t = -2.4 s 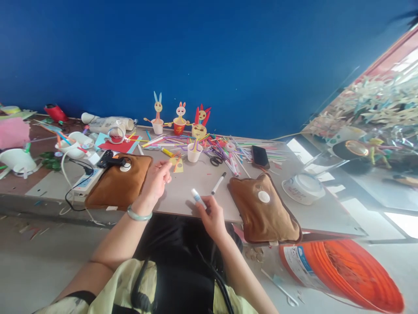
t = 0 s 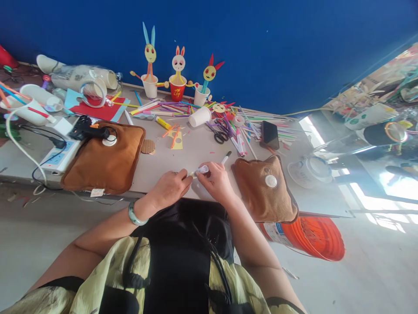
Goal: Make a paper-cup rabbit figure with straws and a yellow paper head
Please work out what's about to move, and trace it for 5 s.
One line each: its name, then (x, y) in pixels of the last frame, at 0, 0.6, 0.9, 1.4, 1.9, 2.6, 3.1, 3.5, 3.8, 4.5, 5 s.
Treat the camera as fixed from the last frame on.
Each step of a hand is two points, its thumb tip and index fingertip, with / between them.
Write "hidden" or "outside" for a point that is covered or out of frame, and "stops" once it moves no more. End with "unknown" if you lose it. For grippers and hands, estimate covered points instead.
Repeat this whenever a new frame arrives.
white glue stick: (202, 170) (203, 168) (200, 170) (208, 169) (209, 174) (209, 167) (211, 169) (214, 169) (214, 170) (203, 173) (204, 173)
left hand: (190, 182)/(189, 181) (189, 182)/(189, 181) (190, 182)/(188, 182) (189, 181)/(189, 181) (189, 182)/(189, 181) (189, 182)/(190, 180) (191, 182)/(189, 181) (192, 179)/(189, 180) (190, 175)/(191, 176) (206, 171)/(203, 174) (208, 168)/(206, 170)
right hand: (198, 172)/(199, 172) (198, 169)/(200, 169) (196, 171)/(197, 170) (205, 170)/(206, 167) (206, 175)/(207, 173) (207, 168)/(207, 164) (221, 168)/(211, 168) (217, 180)/(218, 167) (215, 180)/(216, 168) (201, 185)/(207, 173) (202, 183)/(209, 179)

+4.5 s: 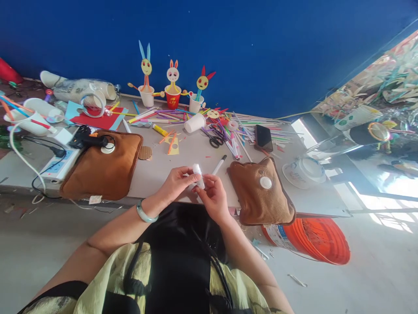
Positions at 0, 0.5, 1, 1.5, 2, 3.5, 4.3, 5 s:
left hand: (201, 174)/(199, 178) (202, 171)/(201, 173) (201, 171)/(202, 176) (200, 173)/(202, 177) (196, 181)/(195, 175) (189, 190)/(189, 187) stops
right hand: (197, 189)/(202, 176) (198, 187)/(205, 183) (198, 189)/(206, 182) (199, 191)/(205, 184) (209, 182)/(206, 178) (200, 184)/(199, 181) stops

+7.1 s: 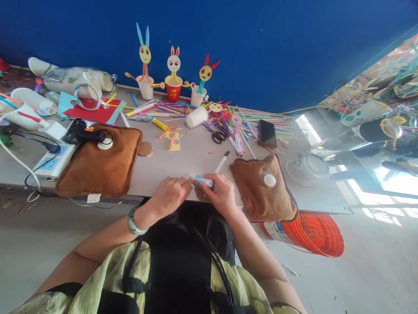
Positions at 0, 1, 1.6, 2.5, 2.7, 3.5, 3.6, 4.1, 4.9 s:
white glue stick: (202, 180) (200, 178) (206, 173) (204, 175) (202, 178) (210, 177) (212, 177) (213, 181) (202, 183)
left hand: (190, 187)/(190, 185) (190, 187)/(190, 185) (190, 188)/(190, 184) (190, 187)/(191, 183) (190, 187)/(190, 185) (191, 186)/(189, 185) (192, 186)/(189, 186) (186, 172)/(193, 170) (185, 174)/(196, 165)
right hand: (202, 182)/(202, 179) (200, 181)/(200, 177) (206, 176)/(206, 172) (204, 177)/(204, 174) (202, 181)/(202, 178) (212, 180)/(213, 176) (214, 180)/(214, 176) (213, 184)/(214, 179) (204, 186)/(202, 182)

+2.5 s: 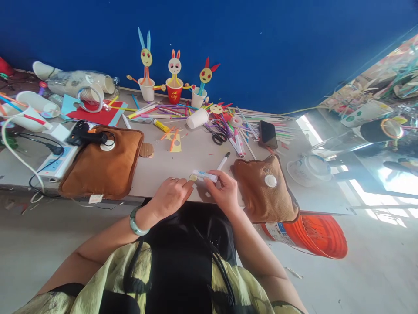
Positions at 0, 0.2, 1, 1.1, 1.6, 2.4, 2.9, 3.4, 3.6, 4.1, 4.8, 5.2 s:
white glue stick: (205, 175) (203, 178) (211, 178) (213, 178) (215, 182) (204, 184) (205, 183) (211, 183) (204, 181) (203, 182) (231, 179) (212, 164)
left hand: (191, 188)/(192, 184) (191, 188)/(191, 185) (192, 186)/(190, 185) (193, 186)/(190, 187) (187, 173)/(194, 171) (186, 174)/(197, 166) stops
right hand: (205, 177)/(205, 174) (203, 181)/(203, 178) (213, 180)/(214, 176) (214, 181)/(215, 177) (214, 184)/(215, 180) (205, 186)/(203, 183) (206, 185)/(204, 182) (211, 185)/(210, 182) (206, 184)/(204, 181) (205, 185)/(203, 182) (229, 189)/(218, 177) (206, 167)/(205, 162)

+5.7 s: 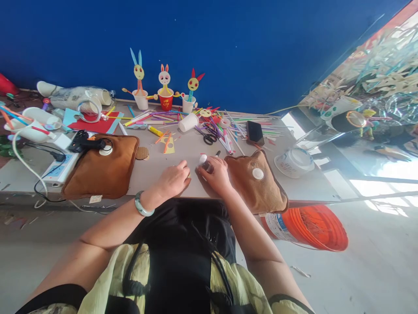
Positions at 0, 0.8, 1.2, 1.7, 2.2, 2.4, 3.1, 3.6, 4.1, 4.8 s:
small yellow paper circle: hidden hidden (192, 179) (195, 182) (196, 183) (195, 184) (220, 174) (228, 126) (208, 120) (208, 123)
left hand: (189, 176)/(185, 179) (187, 174)/(188, 178) (194, 178)/(188, 180) (195, 181)/(191, 183) (196, 179)/(192, 180) (194, 180)/(190, 181) (189, 126)/(187, 123) (192, 125)/(190, 115) (189, 126)/(183, 109) (191, 133)/(182, 116)
right hand: (199, 168)/(201, 161) (205, 182)/(201, 179) (201, 181)/(201, 178) (198, 183)/(199, 184) (199, 182)/(202, 185) (198, 182)/(201, 186) (224, 172)/(225, 177) (230, 126)/(232, 134) (207, 117)/(212, 123) (209, 121)/(211, 126)

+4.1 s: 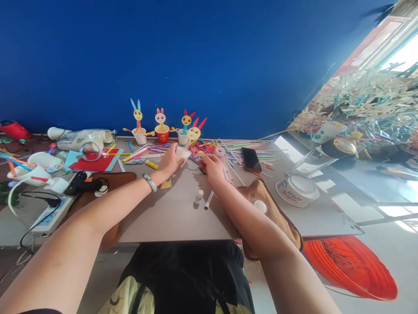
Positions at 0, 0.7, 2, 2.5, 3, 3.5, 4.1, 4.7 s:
left hand: (183, 159)/(178, 144) (186, 166)/(176, 150) (199, 164)/(200, 162) stops

